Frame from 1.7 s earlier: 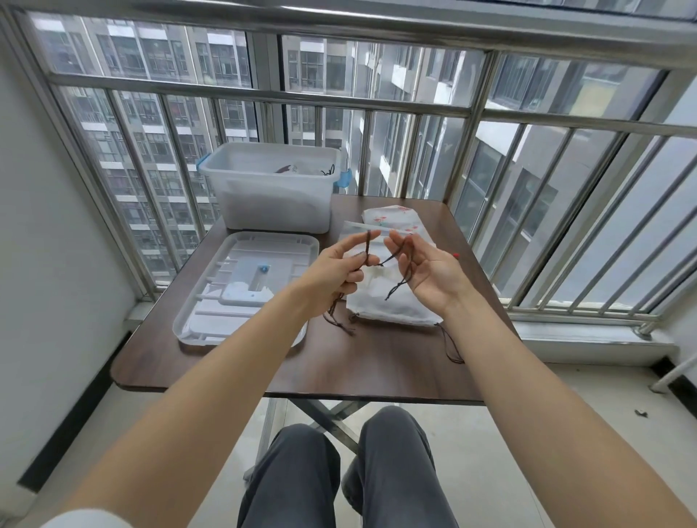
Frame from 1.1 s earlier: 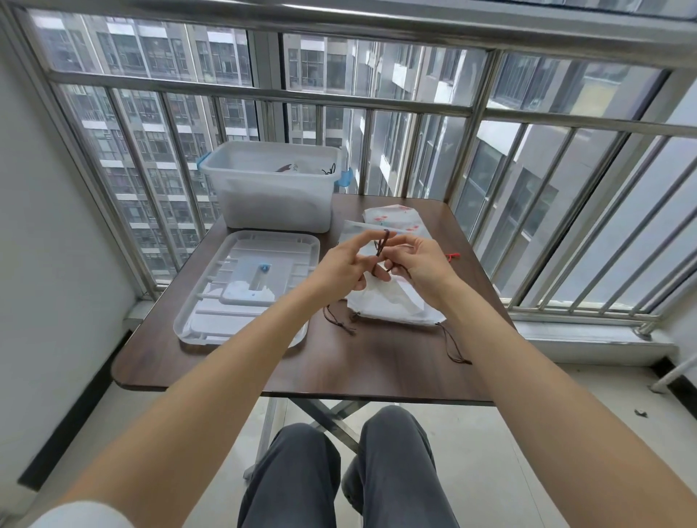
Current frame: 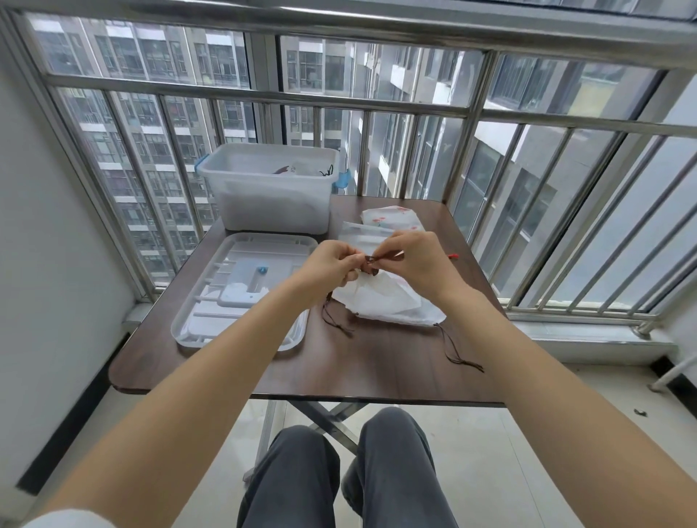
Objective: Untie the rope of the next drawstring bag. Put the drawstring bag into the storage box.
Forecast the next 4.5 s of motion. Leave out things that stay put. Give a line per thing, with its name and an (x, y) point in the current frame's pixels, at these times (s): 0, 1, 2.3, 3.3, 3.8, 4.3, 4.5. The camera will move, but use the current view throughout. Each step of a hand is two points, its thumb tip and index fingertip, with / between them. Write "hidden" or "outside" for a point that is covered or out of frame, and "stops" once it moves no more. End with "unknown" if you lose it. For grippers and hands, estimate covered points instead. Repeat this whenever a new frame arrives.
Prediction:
white drawstring bag with bear print: (378, 294) (367, 293) (385, 284) (318, 171) (280, 144) (277, 168) (281, 171)
left hand: (362, 255)/(369, 265) (360, 254)/(362, 263) (347, 266)/(349, 274) (289, 201)/(315, 210) (223, 155)/(237, 139) (238, 160)/(236, 159) (252, 166)/(255, 171)
right hand: (373, 263)/(371, 257) (373, 257)/(373, 252) (413, 240)/(417, 238) (332, 107)/(338, 110) (329, 141)/(338, 107) (325, 167)/(314, 165) (324, 164)/(314, 163)

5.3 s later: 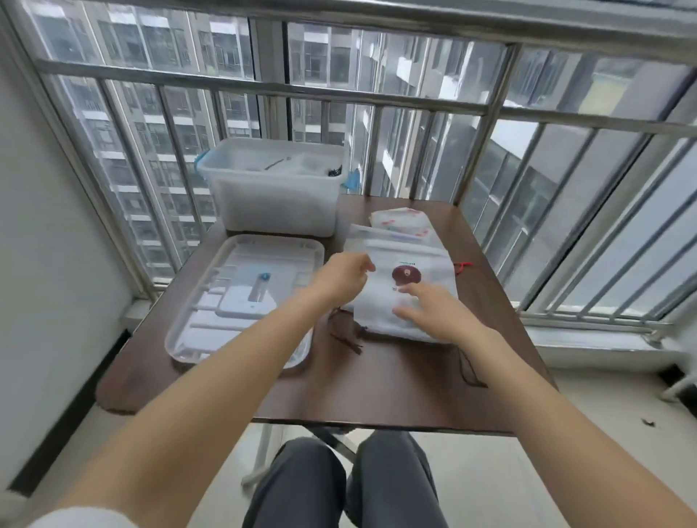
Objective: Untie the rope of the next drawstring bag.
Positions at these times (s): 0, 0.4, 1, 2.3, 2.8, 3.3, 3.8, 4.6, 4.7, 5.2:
left hand: (362, 272)/(371, 267) (378, 318)/(382, 298) (379, 266)/(373, 269) (370, 293)/(370, 289) (367, 289)/(359, 304) (392, 291)/(404, 294) (401, 285)/(415, 289) (393, 294)/(408, 288) (383, 301)/(400, 290) (401, 289)/(393, 307)
right hand: (394, 309)/(399, 289) (435, 339)/(417, 310) (464, 285)/(459, 278) (464, 312)/(455, 307) (442, 299)/(436, 308) (421, 301)/(409, 302) (407, 317)/(403, 322) (415, 308)/(409, 312) (412, 309)/(408, 313) (407, 301)/(401, 297)

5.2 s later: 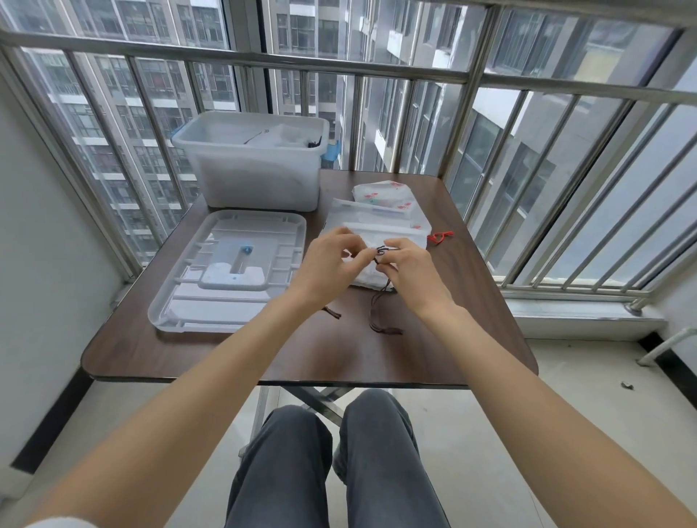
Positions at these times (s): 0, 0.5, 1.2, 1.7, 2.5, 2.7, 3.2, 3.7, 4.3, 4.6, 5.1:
white drawstring bag with bear print: (376, 248) (370, 254) (360, 244) (363, 254) (378, 271) (376, 274) (374, 274) (375, 276) (376, 278) (378, 274) (377, 280)
left hand: (372, 249)/(364, 266) (344, 231)/(350, 250) (313, 244)/(321, 254) (325, 246)/(330, 252) (361, 230)/(355, 240) (378, 224)/(374, 223) (367, 213)/(378, 202) (367, 238)/(376, 230) (384, 247)/(383, 242) (377, 234)/(387, 211) (371, 237)/(371, 241)
right hand: (381, 263)/(376, 260) (376, 261)/(369, 273) (406, 242)/(404, 243) (391, 220)/(387, 233) (372, 254)/(369, 250) (371, 256)/(363, 258) (375, 247)/(371, 255) (376, 234)/(372, 238) (378, 234)/(391, 236) (390, 229)/(387, 232) (377, 250)/(390, 231)

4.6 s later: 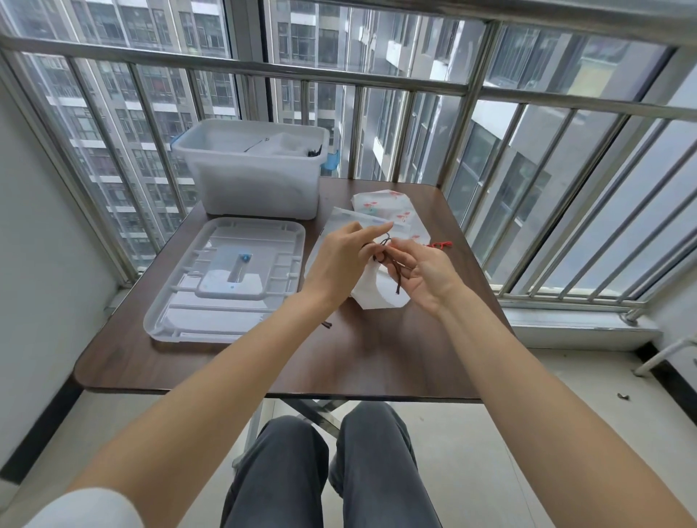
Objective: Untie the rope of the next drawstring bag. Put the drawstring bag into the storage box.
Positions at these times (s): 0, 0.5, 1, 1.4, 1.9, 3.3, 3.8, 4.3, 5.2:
white drawstring bag with bear print: (378, 285) (377, 291) (374, 292) (373, 294) (385, 276) (347, 195) (285, 133) (255, 134) (282, 142)
left hand: (377, 245)/(387, 223) (371, 248)/(371, 251) (369, 258)/(369, 268) (368, 260)/(372, 267) (358, 236)/(357, 241) (316, 202)/(331, 242) (224, 154)/(236, 121) (207, 130)/(227, 121) (286, 139)/(294, 130)
right hand: (390, 240)/(387, 243) (377, 262)/(390, 243) (386, 259)/(375, 255) (372, 261)/(374, 259) (390, 238)/(394, 241) (377, 161)/(378, 157) (343, 128)/(350, 128) (281, 134)/(292, 145) (328, 156)/(334, 148)

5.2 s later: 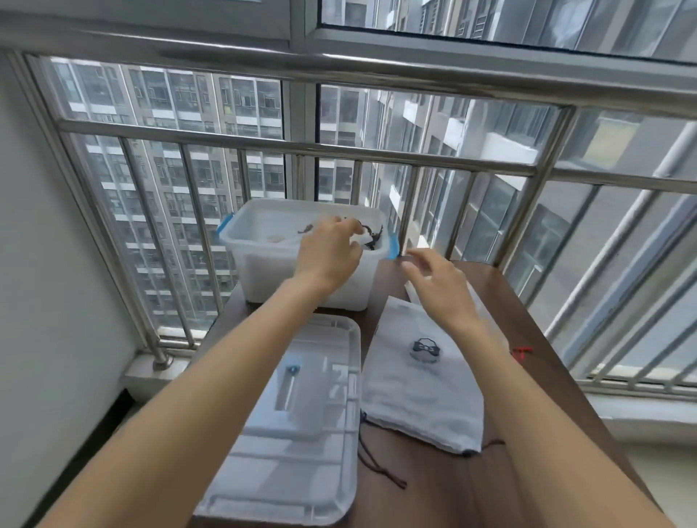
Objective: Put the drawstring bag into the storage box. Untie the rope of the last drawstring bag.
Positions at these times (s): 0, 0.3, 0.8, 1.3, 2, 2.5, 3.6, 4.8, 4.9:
white drawstring bag with dark cartoon print: (424, 372) (424, 372) (445, 369) (465, 376) (461, 389) (453, 381) (462, 391) (442, 383) (440, 382)
left hand: (353, 239)/(361, 227) (385, 341)/(393, 326) (426, 425)/(424, 386) (417, 373)/(424, 376) (416, 369)/(428, 393) (390, 382)/(394, 387) (465, 413)/(477, 416) (471, 418)/(491, 403) (472, 411)/(486, 402)
right hand: (403, 261)/(406, 248) (423, 387)/(432, 357) (489, 415)/(481, 422) (534, 395)/(532, 397) (532, 372)/(532, 396) (578, 420)/(546, 429) (511, 407)/(508, 417) (515, 428)/(520, 444) (509, 432)/(519, 454)

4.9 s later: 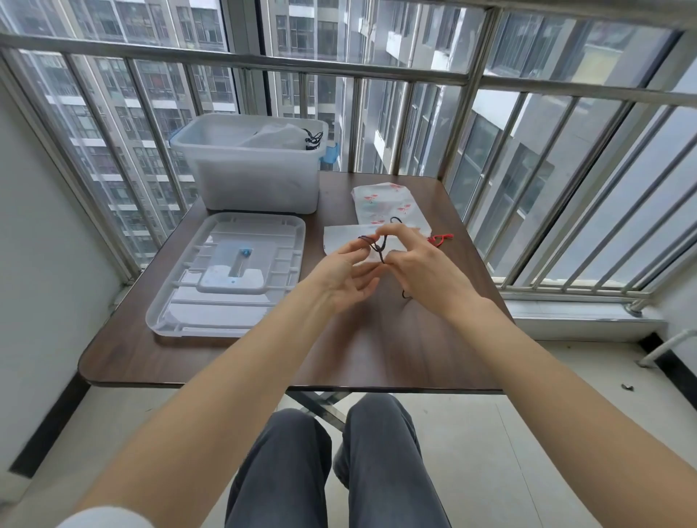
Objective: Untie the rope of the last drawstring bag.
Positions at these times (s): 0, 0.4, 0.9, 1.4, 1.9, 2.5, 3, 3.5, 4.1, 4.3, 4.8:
white drawstring bag with dark cartoon print: (354, 242) (362, 240) (373, 246) (373, 248) (368, 252) (359, 255) (364, 257) (365, 262) (362, 258) stops
left hand: (371, 253)/(377, 242) (382, 250)/(382, 255) (360, 254)/(357, 256) (345, 228)/(341, 235) (370, 238)/(374, 230) (356, 251)/(359, 271) (353, 255)/(350, 267) (375, 260)/(355, 264) (338, 267)/(342, 268) (328, 271)/(328, 273) (348, 272)/(349, 280)
right hand: (396, 264)/(400, 276) (379, 276)/(380, 285) (390, 265)/(389, 270) (395, 256)/(390, 263) (398, 256)/(392, 264) (407, 251)/(399, 253) (404, 249)/(402, 257) (403, 256)/(400, 263) (415, 251)/(410, 259) (408, 250)/(405, 258) (393, 209)/(392, 212)

